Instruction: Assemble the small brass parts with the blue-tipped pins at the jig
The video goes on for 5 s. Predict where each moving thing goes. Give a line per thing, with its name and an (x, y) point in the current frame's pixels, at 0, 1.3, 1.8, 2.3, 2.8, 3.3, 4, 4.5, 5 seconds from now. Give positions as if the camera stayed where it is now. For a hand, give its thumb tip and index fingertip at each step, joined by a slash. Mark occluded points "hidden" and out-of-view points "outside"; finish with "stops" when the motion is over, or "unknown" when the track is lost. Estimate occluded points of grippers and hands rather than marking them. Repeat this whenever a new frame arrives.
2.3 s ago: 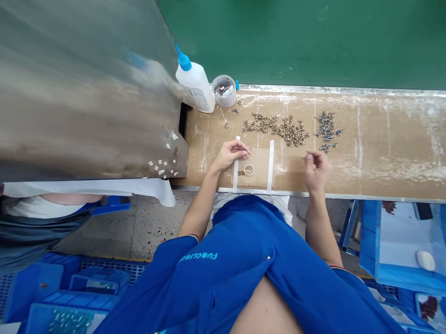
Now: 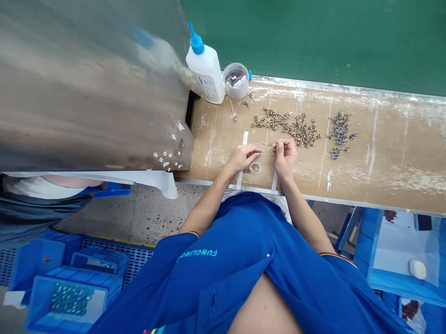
thin glue applicator stick: (268, 148) (265, 150) (264, 150) (263, 150) (262, 149) (263, 149) (263, 149) (259, 168) (275, 153)
right hand: (280, 142)/(276, 145) (271, 147)/(266, 149) (268, 147)/(264, 148) (265, 147)/(262, 149) (266, 146)/(262, 150) (266, 147)/(262, 149) (269, 146)/(265, 148) (260, 171)/(256, 171) (277, 157)/(275, 154)

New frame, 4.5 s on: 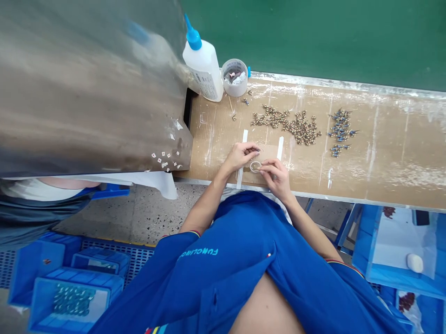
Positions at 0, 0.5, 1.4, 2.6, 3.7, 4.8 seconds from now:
thin glue applicator stick: (259, 167) (275, 151) hidden hidden hidden hidden
small brass part: hidden hidden (304, 145) (264, 148) stops
right hand: (260, 170)/(256, 170) (278, 155)/(276, 153) (304, 147)/(303, 145) (263, 147)/(264, 150) (259, 150)/(263, 153) (259, 151)/(263, 154)

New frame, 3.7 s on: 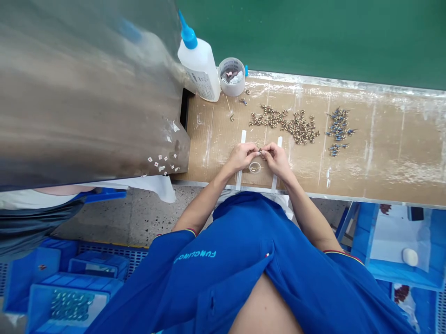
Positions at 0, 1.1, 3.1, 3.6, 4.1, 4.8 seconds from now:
right hand: (258, 151)/(262, 153) (258, 151)/(262, 154) (344, 153)/(340, 157) (346, 152)/(341, 158) (344, 153)/(341, 158) (304, 159)/(302, 159)

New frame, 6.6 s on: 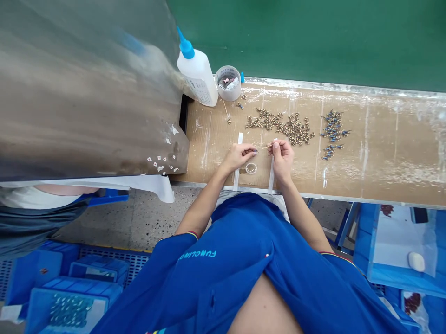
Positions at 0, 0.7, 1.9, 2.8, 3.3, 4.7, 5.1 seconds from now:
small brass part: hidden hidden hidden hidden (268, 129) (257, 147) (257, 148)
right hand: (274, 143)/(269, 145) (270, 144)/(266, 145) (263, 146)/(258, 149) (270, 135)/(267, 135) (269, 132)/(267, 132) (256, 147)/(257, 148) (254, 148)/(257, 151)

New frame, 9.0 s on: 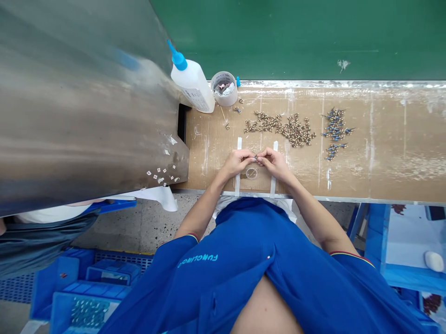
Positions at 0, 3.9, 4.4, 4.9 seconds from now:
right hand: (253, 158)/(258, 160) (331, 145)/(329, 151) (336, 145)/(334, 154) (333, 154)/(328, 163)

